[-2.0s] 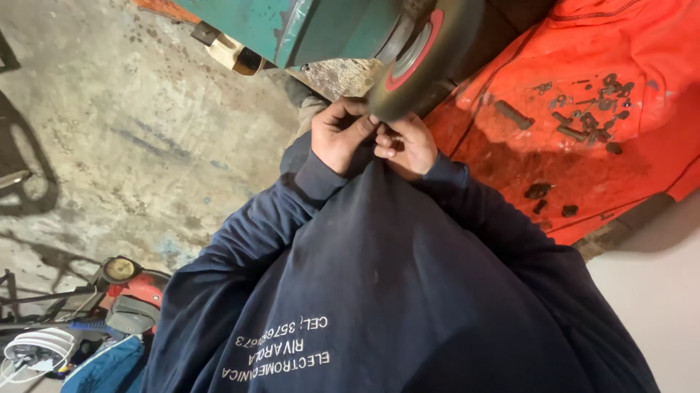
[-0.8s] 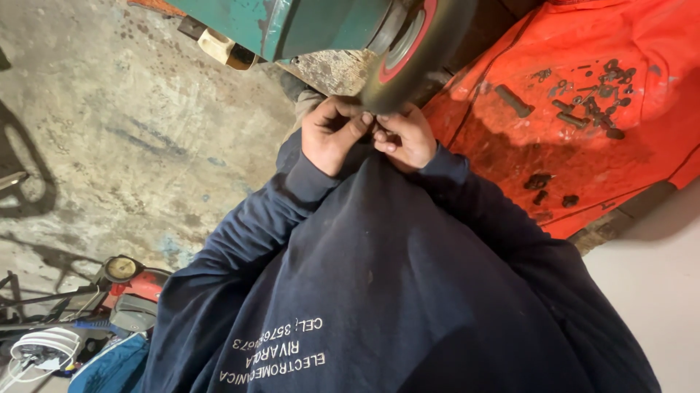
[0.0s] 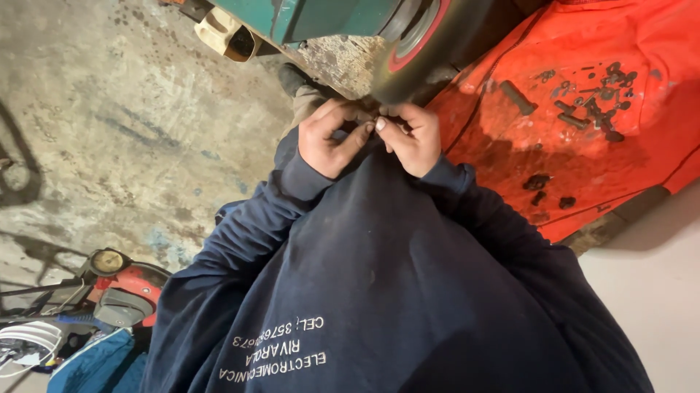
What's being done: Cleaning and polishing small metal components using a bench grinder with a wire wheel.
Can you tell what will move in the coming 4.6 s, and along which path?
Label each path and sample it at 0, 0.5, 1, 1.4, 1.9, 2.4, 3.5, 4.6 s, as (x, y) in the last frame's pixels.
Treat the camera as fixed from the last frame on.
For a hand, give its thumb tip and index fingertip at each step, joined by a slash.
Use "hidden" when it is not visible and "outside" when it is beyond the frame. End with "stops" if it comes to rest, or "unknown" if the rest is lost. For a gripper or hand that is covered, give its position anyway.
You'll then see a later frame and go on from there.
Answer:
left hand: (368, 127)/(366, 116) (368, 118)/(365, 111) (371, 114)/(369, 108) (371, 119)/(366, 112) (373, 113)/(365, 106) (375, 110)/(368, 104) (371, 112)/(366, 105) (367, 113)/(363, 104)
right hand: (380, 121)/(378, 115) (384, 111)/(383, 113) (391, 111)/(389, 107) (386, 115)/(384, 116) (387, 112)/(387, 112) (390, 109)/(388, 105) (386, 110)/(383, 106) (385, 113)/(384, 112)

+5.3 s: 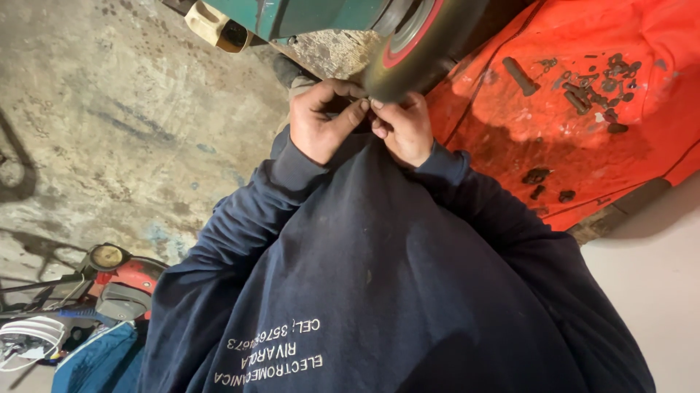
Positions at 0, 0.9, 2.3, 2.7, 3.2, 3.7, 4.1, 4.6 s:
right hand: (379, 101)/(379, 102) (386, 101)/(381, 101) (384, 101)/(381, 99) (373, 99)/(368, 91) (365, 108)/(357, 101) (373, 92)/(365, 96) (377, 94)/(369, 96) (373, 99)/(365, 100)

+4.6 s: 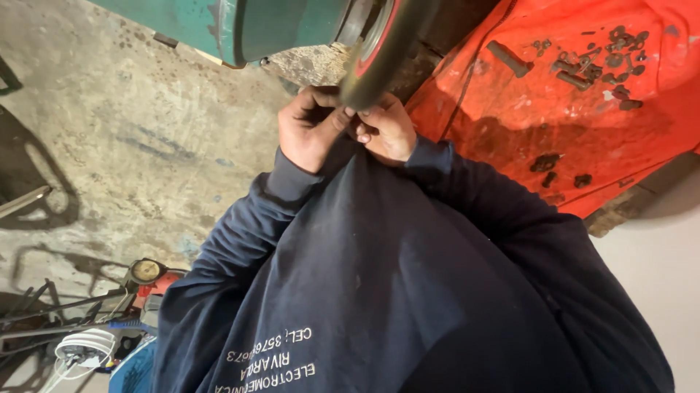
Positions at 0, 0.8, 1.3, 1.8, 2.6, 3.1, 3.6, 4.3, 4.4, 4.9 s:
small metal washer: hidden hidden hidden hidden hidden (491, 35) (418, 90) (359, 101) (356, 105) (346, 108)
left hand: (348, 110)/(342, 107) (361, 144)/(356, 138) (358, 146)/(359, 137) (360, 145)/(360, 138) (393, 117)/(401, 80) (394, 104)/(399, 76) (411, 97)/(411, 88) (350, 106)/(350, 99) (347, 109)/(348, 103) (338, 115)/(338, 106)
right hand: (364, 108)/(357, 110) (415, 111)/(413, 100) unknown

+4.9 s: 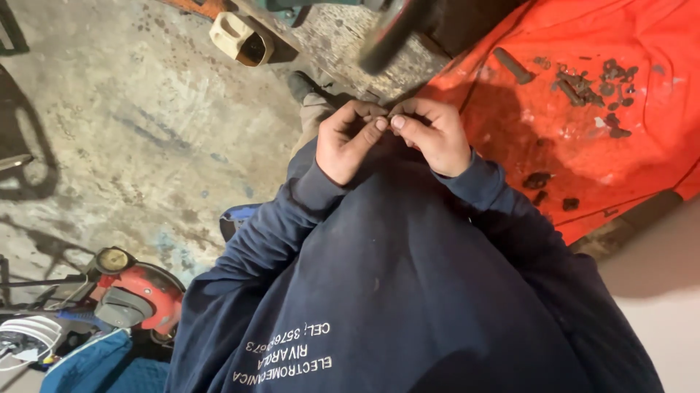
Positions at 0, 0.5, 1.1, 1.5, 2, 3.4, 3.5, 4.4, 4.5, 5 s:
small metal washer: (389, 120) (385, 106) (387, 106) (388, 103) (384, 112) (383, 106) (383, 108) (383, 104) stops
left hand: (382, 125)/(383, 117) (378, 113)/(379, 101) (376, 105)/(378, 101) (379, 101)/(384, 94) (374, 113)/(374, 108) (377, 108)/(378, 104) (376, 111)/(377, 108) (376, 106)/(375, 98) stops
right hand: (398, 119)/(393, 119) (394, 103)/(394, 109) (397, 102)/(393, 101) (397, 96)/(395, 94) (392, 112)/(392, 105) (390, 105)/(386, 103) (389, 107)/(389, 103) (396, 96)/(393, 97) (395, 94)/(391, 96) (388, 105)/(386, 103)

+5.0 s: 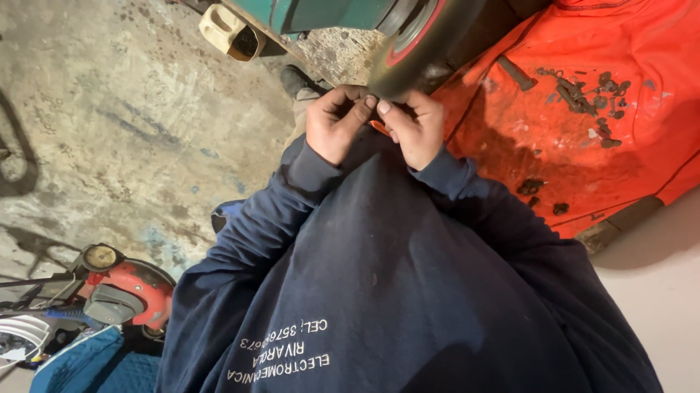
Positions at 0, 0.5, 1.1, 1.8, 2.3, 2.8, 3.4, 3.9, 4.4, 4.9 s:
left hand: (370, 102)/(372, 97) (376, 111)/(378, 101) (372, 103)/(378, 93) (371, 114)/(365, 119) (376, 112)/(372, 103) (376, 101)/(374, 95) (375, 111)/(372, 109) (377, 112)/(376, 106) (376, 99)/(371, 94) (372, 105)/(370, 98)
right hand: (386, 103)/(383, 101) (395, 101)/(390, 103) (394, 97)/(392, 96) (390, 114)/(389, 104) (392, 101)/(386, 102) (392, 98)/(389, 99) (390, 107)/(391, 102) (389, 102)/(385, 105) (390, 88)/(385, 91) (387, 99)/(385, 93)

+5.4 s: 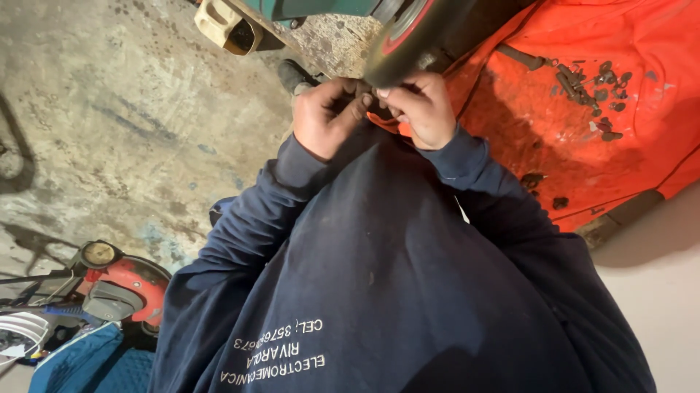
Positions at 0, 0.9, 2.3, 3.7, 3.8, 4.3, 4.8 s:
left hand: (367, 98)/(365, 90) (373, 93)/(374, 87) (372, 83)/(370, 83) (369, 134)/(355, 141) (366, 134)/(354, 140) (376, 143)/(365, 146) (384, 138)/(374, 139)

